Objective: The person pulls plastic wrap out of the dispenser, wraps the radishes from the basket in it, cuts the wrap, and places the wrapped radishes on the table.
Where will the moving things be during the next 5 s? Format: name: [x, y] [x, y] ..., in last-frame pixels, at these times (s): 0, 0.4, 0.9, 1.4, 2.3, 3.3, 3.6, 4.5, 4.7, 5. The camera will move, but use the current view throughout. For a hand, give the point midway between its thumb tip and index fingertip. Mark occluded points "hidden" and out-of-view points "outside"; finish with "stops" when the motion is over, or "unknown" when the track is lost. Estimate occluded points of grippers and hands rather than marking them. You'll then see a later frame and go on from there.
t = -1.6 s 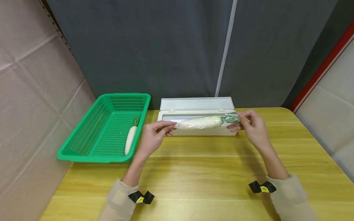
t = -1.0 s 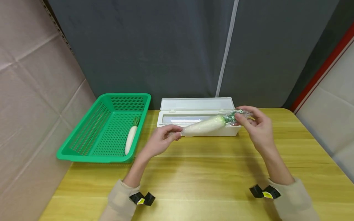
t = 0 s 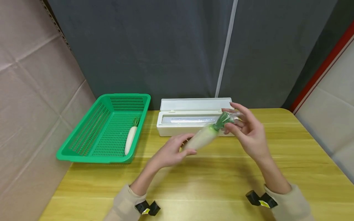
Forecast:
large white radish wrapped in plastic: [207, 134] [204, 127] [207, 128] [209, 128] [227, 120] [241, 114] [246, 113] [262, 120] [268, 121] [275, 124]
left hand: [198, 146] [199, 140] [203, 142] [203, 140] [190, 133] [171, 128] [169, 126] [166, 124] stops
right hand: [229, 116] [215, 124] [207, 134] [211, 131] [228, 120] [242, 114] [248, 111] [263, 113] [268, 114] [275, 115]

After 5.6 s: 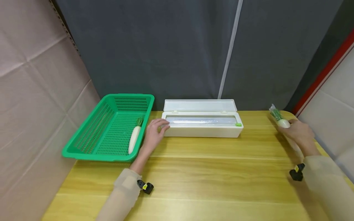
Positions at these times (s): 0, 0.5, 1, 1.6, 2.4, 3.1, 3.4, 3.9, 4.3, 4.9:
right hand: [288, 126] [289, 128] [291, 125] [283, 123] [251, 119] [232, 124] stops

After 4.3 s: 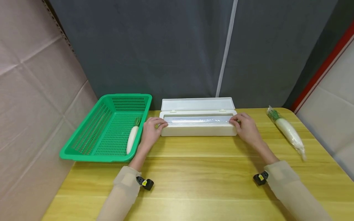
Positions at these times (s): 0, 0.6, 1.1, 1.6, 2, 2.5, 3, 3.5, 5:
clear plastic wrap sheet: hidden hidden [198, 123] [198, 121] [198, 118] [198, 117] [198, 116] [198, 115] [199, 113]
left hand: [167, 124] [166, 122] [168, 123] [167, 120] [166, 118] [166, 117] [166, 115] [165, 113] [160, 107]
right hand: [232, 122] [231, 122] [231, 121] [232, 118] [232, 114] [231, 113] [232, 112] [233, 110] [240, 103]

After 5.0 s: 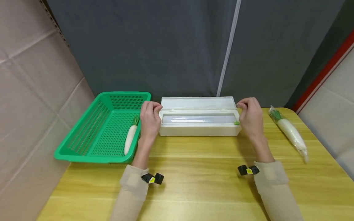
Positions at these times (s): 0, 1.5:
right hand: [242, 103] [252, 97]

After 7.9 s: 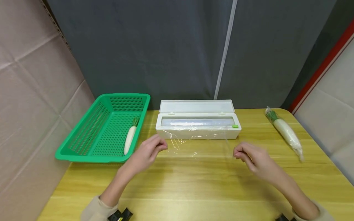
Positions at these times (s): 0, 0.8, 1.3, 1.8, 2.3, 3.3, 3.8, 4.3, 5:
clear plastic wrap sheet: [198, 142] [199, 152] [201, 155] [200, 157] stops
left hand: [165, 149] [167, 169] [165, 176] [163, 187] [163, 189] [164, 187] [165, 187] [164, 176] [163, 152]
right hand: [236, 158] [238, 177] [240, 183] [240, 188] [238, 189] [234, 186] [231, 182] stops

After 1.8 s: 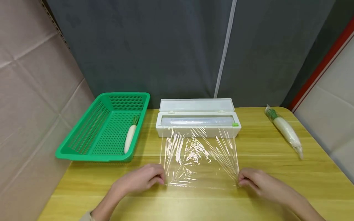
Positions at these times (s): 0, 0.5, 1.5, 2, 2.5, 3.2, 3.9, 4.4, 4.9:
left hand: [163, 186] [164, 188] [165, 185] [166, 185] [165, 174] [163, 150] [146, 130] [134, 124] [128, 124]
right hand: [240, 186] [239, 187] [234, 184] [231, 180] stops

